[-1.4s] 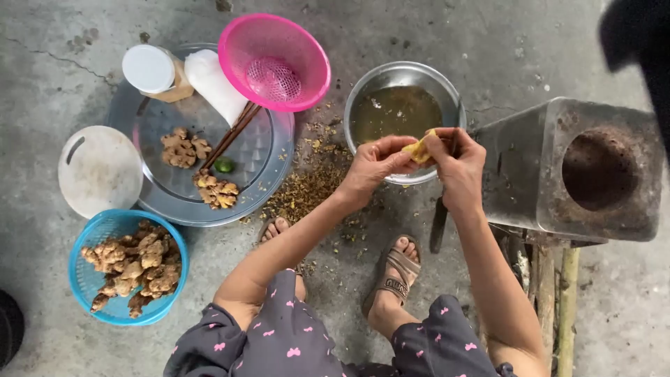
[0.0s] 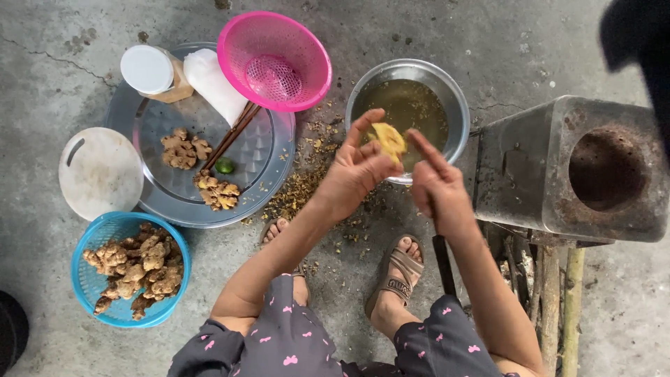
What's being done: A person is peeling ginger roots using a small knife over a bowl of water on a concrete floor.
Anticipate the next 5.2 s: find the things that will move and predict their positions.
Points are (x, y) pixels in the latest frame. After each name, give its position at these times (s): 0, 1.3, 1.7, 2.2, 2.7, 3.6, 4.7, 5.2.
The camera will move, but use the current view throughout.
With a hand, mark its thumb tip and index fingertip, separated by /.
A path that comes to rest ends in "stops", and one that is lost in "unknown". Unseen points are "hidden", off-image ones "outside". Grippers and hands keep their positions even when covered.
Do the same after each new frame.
dark-bladed knife: (438, 232) (432, 218) (428, 221) (434, 210) (430, 217) (446, 207) (459, 209) (456, 206)
peeled yellow ginger piece: (388, 140) (375, 153) (378, 162) (371, 148) (386, 147) hidden hidden hidden
left hand: (390, 153)/(378, 109) (362, 142)/(380, 148) (372, 145)/(379, 155) (362, 148)/(360, 140) (357, 141)/(364, 132) (393, 136)/(400, 129) (392, 155)/(399, 140) (386, 144)/(383, 135)
right hand: (422, 164)/(413, 132) (432, 187)/(412, 145) (419, 182)/(403, 143) (447, 154)/(431, 156) (436, 153)/(425, 159) (449, 145)/(431, 129) (473, 150)/(449, 134) (469, 147)/(444, 134)

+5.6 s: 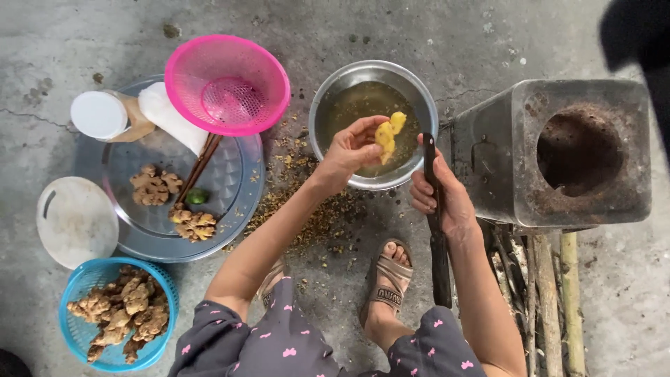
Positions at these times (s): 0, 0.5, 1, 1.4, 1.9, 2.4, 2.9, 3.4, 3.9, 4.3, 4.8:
dark-bladed knife: (435, 218) (428, 239) (441, 248) (456, 243) (445, 243) (422, 262) (431, 258) (404, 246) (413, 246) (412, 260) (410, 247)
long knobby peeled ginger piece: (388, 134) (401, 144) (386, 165) (373, 179) (367, 173) (350, 161) (346, 175) (345, 180) (343, 179) (341, 183) (351, 186)
left hand: (386, 148)/(386, 118) (389, 159)/(402, 124) (373, 178)/(386, 139) (356, 187)/(374, 153) (353, 180)/(362, 146) (364, 183)/(344, 134) (351, 193)/(335, 149) (363, 202)/(343, 155) (334, 182)/(321, 160) (342, 189)/(314, 176) (320, 174)/(345, 202)
right hand: (440, 156)/(419, 134) (425, 193)/(416, 137) (442, 186)/(407, 188) (463, 179)/(424, 143) (445, 184)/(406, 144) (399, 219)/(379, 165) (422, 226)/(377, 166) (377, 220)/(374, 177) (409, 207)/(383, 159) (394, 211)/(375, 161) (406, 204)/(378, 166)

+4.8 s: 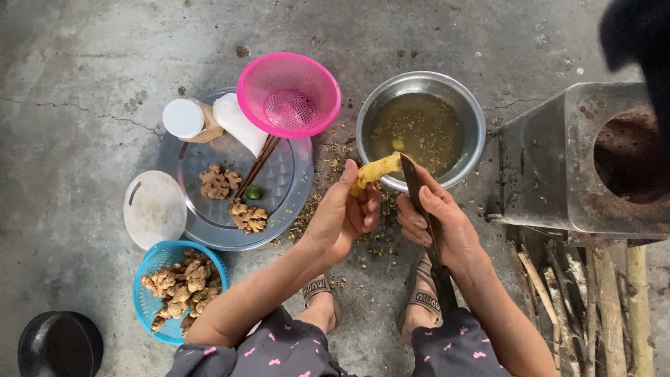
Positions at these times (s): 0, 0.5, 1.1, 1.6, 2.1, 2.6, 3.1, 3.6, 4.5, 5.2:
dark-bladed knife: (429, 230) (415, 233) (438, 235) (439, 241) (413, 233) (432, 236) (413, 234) (410, 226) (430, 240) (443, 232)
long knobby peeled ginger piece: (375, 171) (377, 175) (378, 178) (384, 174) (378, 168) (383, 178) (382, 172) (388, 179) (389, 186) (388, 169)
left hand: (346, 158)/(369, 187) (361, 163)/(380, 192) (362, 169)/(378, 194) (366, 173)/(387, 178) (367, 170)/(382, 178) (368, 170)/(388, 183) (368, 169)/(378, 188) (377, 180)/(390, 197) (382, 188)/(392, 195) (373, 183)/(385, 181)
right hand: (426, 187)/(401, 153) (386, 213)/(396, 153) (430, 195)/(420, 160) (425, 198)/(416, 154) (385, 219)/(393, 157) (418, 196)/(407, 167) (380, 220)/(389, 158) (374, 215)/(390, 180) (411, 200)/(411, 170) (444, 191)/(421, 163)

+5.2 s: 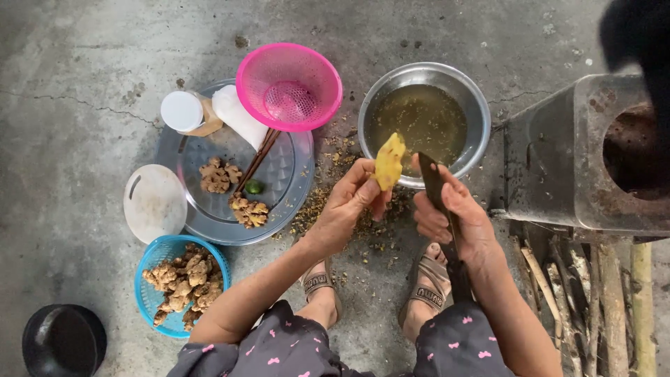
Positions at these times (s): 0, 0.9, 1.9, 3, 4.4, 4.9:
dark-bladed knife: (446, 228) (438, 232) (430, 231) (406, 232) (417, 250) (420, 241)
long knobby peeled ginger piece: (389, 162) (372, 169) (381, 191) (370, 207) (363, 199) (363, 201)
left hand: (374, 177)/(387, 175) (378, 176)/(371, 165) (378, 193)/(392, 154) (379, 198)/(377, 180) (364, 173)/(383, 179) (372, 176)/(390, 181)
right hand: (448, 186)/(424, 157) (433, 187)/(413, 150) (423, 197)/(393, 168) (383, 211)/(385, 180) (393, 211)/(379, 169) (400, 203)/(377, 180)

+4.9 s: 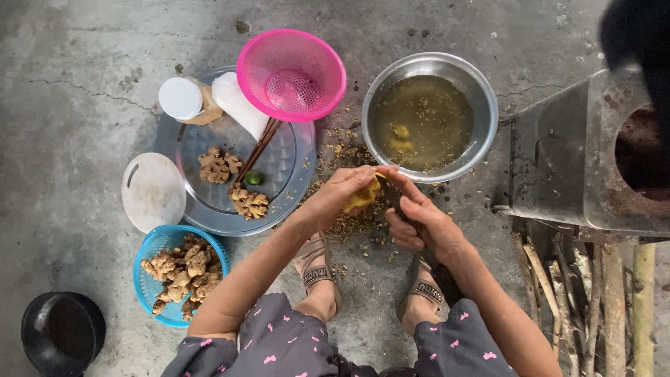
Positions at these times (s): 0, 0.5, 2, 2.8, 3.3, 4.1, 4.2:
dark-bladed knife: (422, 236) (433, 229) (422, 266) (415, 260) (426, 253) (492, 265) (505, 265)
long knobby peeled ginger piece: (363, 193) (351, 179) (417, 132) (417, 132) (417, 132) hidden hidden
unpeeled brown ginger piece: (231, 163) (231, 163) (231, 163) (231, 163) (226, 157) (231, 167) (241, 187)
left hand: (373, 168)/(391, 173) (351, 162)/(376, 157) (257, 184)/(253, 176) (235, 158)/(231, 144) (252, 160)/(240, 145) (252, 155)/(234, 117) (261, 167)/(247, 128)
right hand: (403, 197)/(379, 172) (424, 184)/(396, 164) (386, 227)/(396, 218) (394, 245)/(402, 218) (403, 246)/(413, 224) (437, 211)/(431, 173) (442, 211)/(434, 169)

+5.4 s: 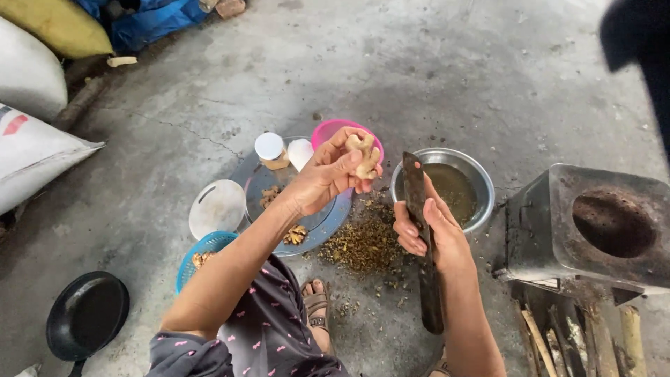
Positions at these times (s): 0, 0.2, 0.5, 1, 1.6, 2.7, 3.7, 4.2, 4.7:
dark-bladed knife: (424, 243) (420, 242) (407, 238) (407, 248) (415, 249) (416, 252) (397, 254) (413, 253) (405, 254)
unpeeled brown ginger piece: (362, 155) (364, 153) (364, 156) (365, 176) (366, 176) (371, 175) (371, 195) (370, 200) (369, 187)
left hand: (357, 150)/(368, 137) (357, 144)/(371, 132) (366, 160)/(365, 146) (368, 182)/(365, 167) (374, 184)/(364, 166) (368, 175)/(369, 165) (371, 177)/(379, 173) (371, 180)/(379, 180) (368, 168)/(385, 164)
right hand: (433, 197)/(405, 161) (435, 200)/(402, 165) (424, 197)/(394, 159) (411, 204)/(382, 178) (420, 200)/(397, 170) (423, 209)/(396, 176) (390, 221)/(390, 172) (413, 205)/(398, 177) (410, 211)/(391, 180)

